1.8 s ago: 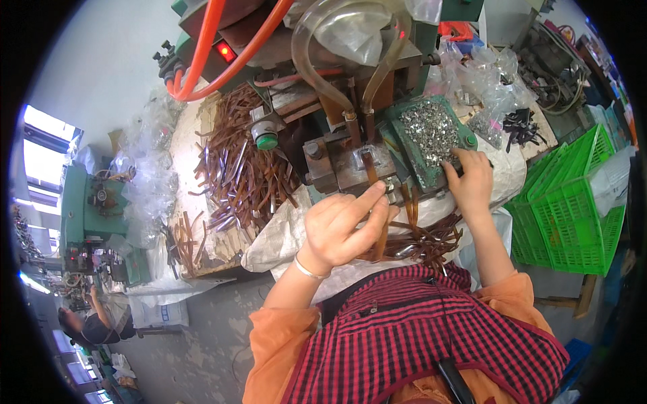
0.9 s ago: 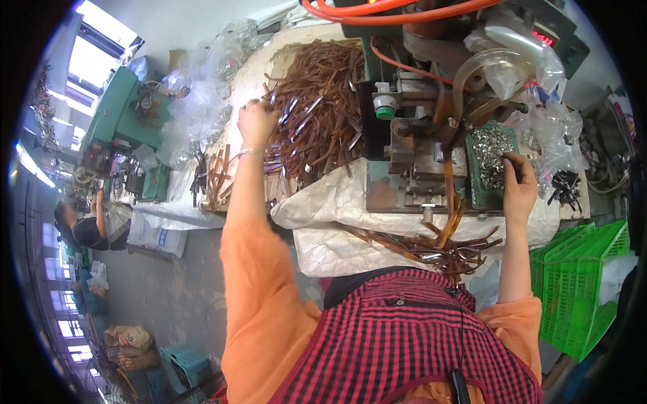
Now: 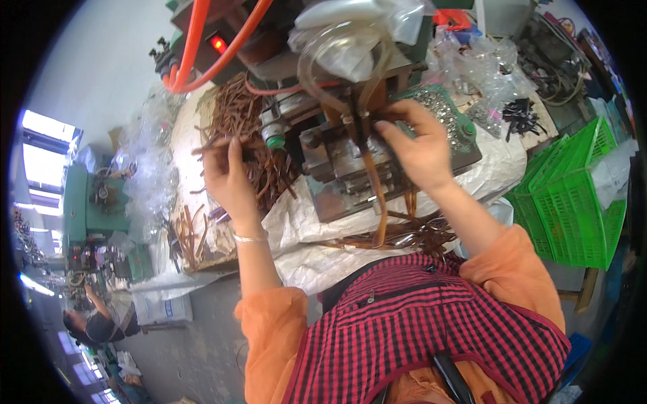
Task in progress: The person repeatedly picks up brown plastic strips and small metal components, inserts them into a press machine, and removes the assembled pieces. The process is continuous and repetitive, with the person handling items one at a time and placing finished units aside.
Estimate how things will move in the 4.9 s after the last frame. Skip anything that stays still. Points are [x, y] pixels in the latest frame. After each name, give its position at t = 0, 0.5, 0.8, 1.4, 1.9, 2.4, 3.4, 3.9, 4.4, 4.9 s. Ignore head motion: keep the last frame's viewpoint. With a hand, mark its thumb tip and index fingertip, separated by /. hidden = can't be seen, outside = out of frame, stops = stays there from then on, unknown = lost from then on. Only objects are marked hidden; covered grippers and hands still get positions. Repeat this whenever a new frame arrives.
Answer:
brown plastic strip: [226, 146] [301, 177] [377, 192] [377, 188] [377, 188] [377, 188] hidden hidden hidden hidden
brown plastic strip: hidden hidden hidden hidden hidden [218, 172] [378, 189] stops
left hand: [234, 142]/[234, 141] [300, 190]/[290, 188] [386, 195]/[382, 192] [285, 227]/[284, 220] [209, 180]/[207, 179] [208, 178]/[204, 165] [389, 191]/[383, 187] [367, 223]/[367, 215] [229, 155]/[224, 155] [236, 177]/[232, 183]
right hand: [381, 126]/[383, 113] [368, 136]/[376, 104] [424, 130]/[427, 115] [440, 120]/[441, 113] [436, 124]/[435, 119] [423, 140]/[415, 133] [432, 132]/[434, 119] [439, 113]/[439, 107] [425, 111]/[424, 106] [427, 152]/[426, 136]

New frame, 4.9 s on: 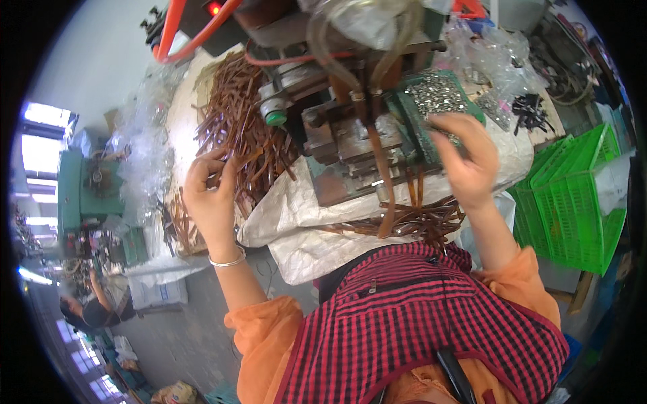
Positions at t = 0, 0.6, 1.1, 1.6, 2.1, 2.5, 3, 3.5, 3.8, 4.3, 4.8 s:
brown plastic strip: [217, 162] [359, 183] [379, 175] [382, 176] [382, 176] [382, 176] [382, 176] hidden hidden hidden hidden
brown plastic strip: hidden hidden hidden hidden hidden hidden [239, 180] [229, 137] [332, 169] [362, 171] [387, 173]
small silver metal component: hidden hidden hidden hidden hidden hidden [408, 96] [355, 128] [367, 125] hidden hidden
left hand: [231, 159]/[226, 165] [366, 211]/[355, 217] [385, 190]/[372, 203] [235, 215]/[231, 212] [240, 132]/[236, 133] [239, 129]/[232, 128] [244, 166]/[249, 158] [251, 116]/[242, 111] [346, 168]/[346, 161] [402, 170]/[401, 168] [288, 173]/[289, 167]
right hand: [434, 136]/[434, 119] [365, 120]/[376, 84] [436, 115]/[436, 108] [434, 110]/[437, 99] [435, 106]/[438, 102] [450, 126]/[449, 118] [412, 100]/[406, 93] [361, 119]/[359, 86] [415, 116]/[402, 89] [464, 98]/[468, 89] [455, 88]/[453, 80]

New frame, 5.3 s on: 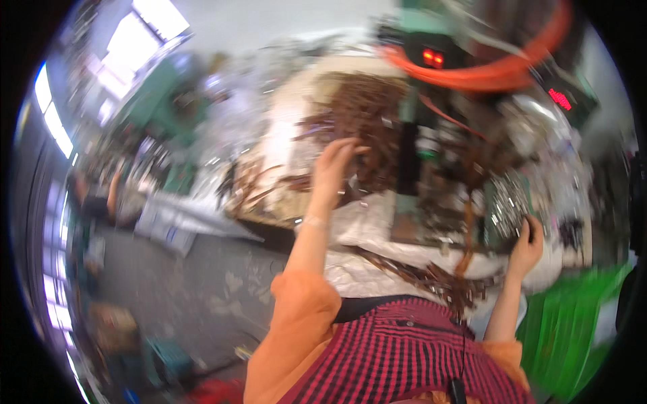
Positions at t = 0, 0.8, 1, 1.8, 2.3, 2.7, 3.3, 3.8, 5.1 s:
brown plastic strip: hidden [414, 152] [413, 167] [467, 226] [468, 230] [468, 230] [468, 230] hidden hidden
brown plastic strip: hidden hidden hidden hidden hidden [302, 151] [372, 156] [456, 227] [468, 231]
left hand: [352, 150]/[355, 141] [413, 152]/[410, 146] [434, 161]/[433, 154] [459, 241]/[467, 234] [349, 165]/[348, 160] [307, 153]/[306, 151] [357, 145]/[364, 143] [455, 234]/[460, 228] [362, 140]/[367, 133]
right hand: [526, 222]/[528, 216] [475, 187]/[488, 169] [475, 200]/[488, 174] [505, 202]/[508, 196] [513, 200]/[514, 193] [522, 221]/[523, 214] [476, 187]/[487, 164] [512, 220]/[518, 206] [514, 200]/[514, 193]

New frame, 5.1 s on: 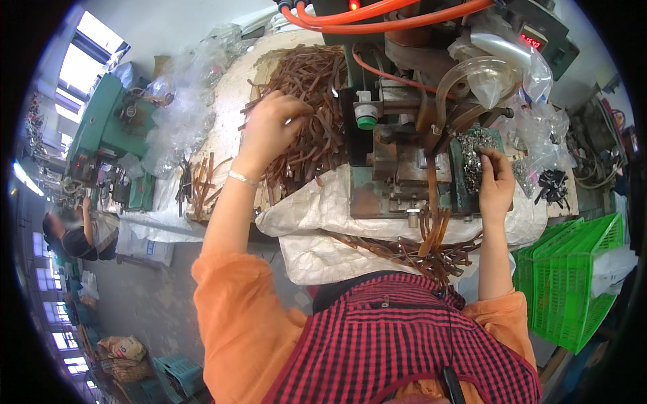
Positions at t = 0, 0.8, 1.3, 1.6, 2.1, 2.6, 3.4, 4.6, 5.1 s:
brown plastic strip: hidden [311, 148] [426, 195] [435, 202] [435, 202] [435, 202] [435, 202] hidden hidden
brown plastic strip: hidden hidden hidden hidden hidden hidden [302, 150] [434, 199] [434, 199]
left hand: [303, 118]/[308, 109] [313, 142]/[313, 141] [423, 196]/[428, 193] [431, 198]/[431, 198] [341, 197]/[341, 190] [330, 126]/[314, 124] [309, 142]/[307, 136] [357, 189]/[362, 179] [293, 108]/[293, 100]
right hand: [484, 157]/[483, 150] [435, 151]/[451, 129] [486, 181]/[493, 171] [485, 169]/[488, 165] [506, 172]/[508, 167] [490, 164]/[492, 156] [439, 150]/[451, 130] [490, 162]/[490, 158] [488, 163]/[488, 156]

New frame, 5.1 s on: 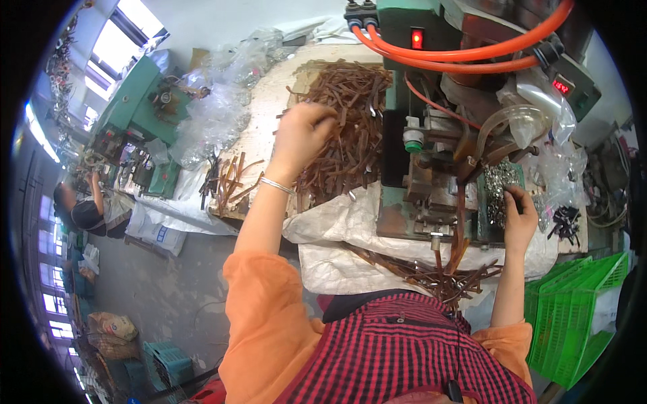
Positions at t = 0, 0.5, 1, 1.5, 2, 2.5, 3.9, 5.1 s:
brown plastic strip: [321, 119] [326, 157] [360, 170] [411, 185] [449, 228] [445, 227] [444, 228] hidden
brown plastic strip: hidden hidden hidden hidden hidden hidden [350, 189] [458, 227]
small silver metal component: hidden [500, 202] [460, 179] [455, 186] hidden hidden hidden hidden
left hand: [332, 122]/[332, 115] [318, 136]/[319, 117] [364, 160]/[368, 156] [422, 197]/[418, 190] [457, 238]/[464, 233] [451, 237]/[459, 233] [355, 194]/[352, 186] [440, 234]/[452, 230]
right hand: [508, 195]/[508, 189] [504, 210]/[505, 202] [464, 180]/[474, 163] [465, 196]/[469, 174] [502, 215]/[508, 210] [480, 173]/[485, 166] [464, 178]/[475, 162] [511, 196]/[512, 193]

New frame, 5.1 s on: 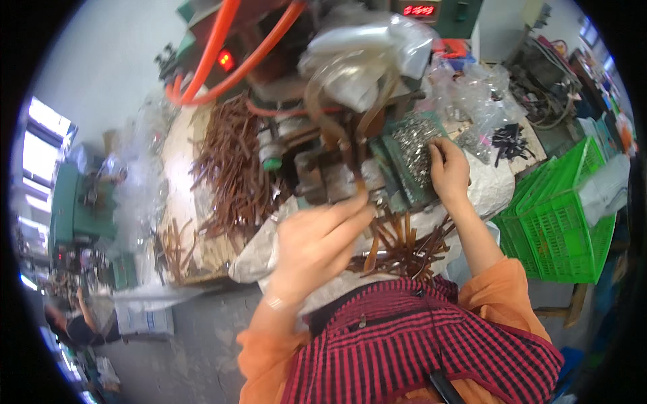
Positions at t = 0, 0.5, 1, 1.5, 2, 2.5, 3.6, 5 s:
brown plastic strip: hidden hidden hidden [229, 196] [324, 209] [358, 216] [365, 221] hidden
brown plastic strip: hidden hidden hidden hidden hidden hidden [225, 236] [366, 213]
left hand: [355, 228]/[364, 219] [283, 296]/[303, 292] [257, 203]/[270, 193] [245, 199]/[240, 192] [336, 221]/[332, 215] [368, 226]/[371, 221] [238, 239]/[234, 235] [376, 219]/[374, 213]
right hand: [430, 145]/[430, 142] [412, 154]/[412, 149] [448, 166]/[448, 159] [359, 160]/[368, 136] [410, 188]/[409, 155] [414, 156]/[419, 153] [447, 168]/[446, 160] [428, 146]/[432, 144]

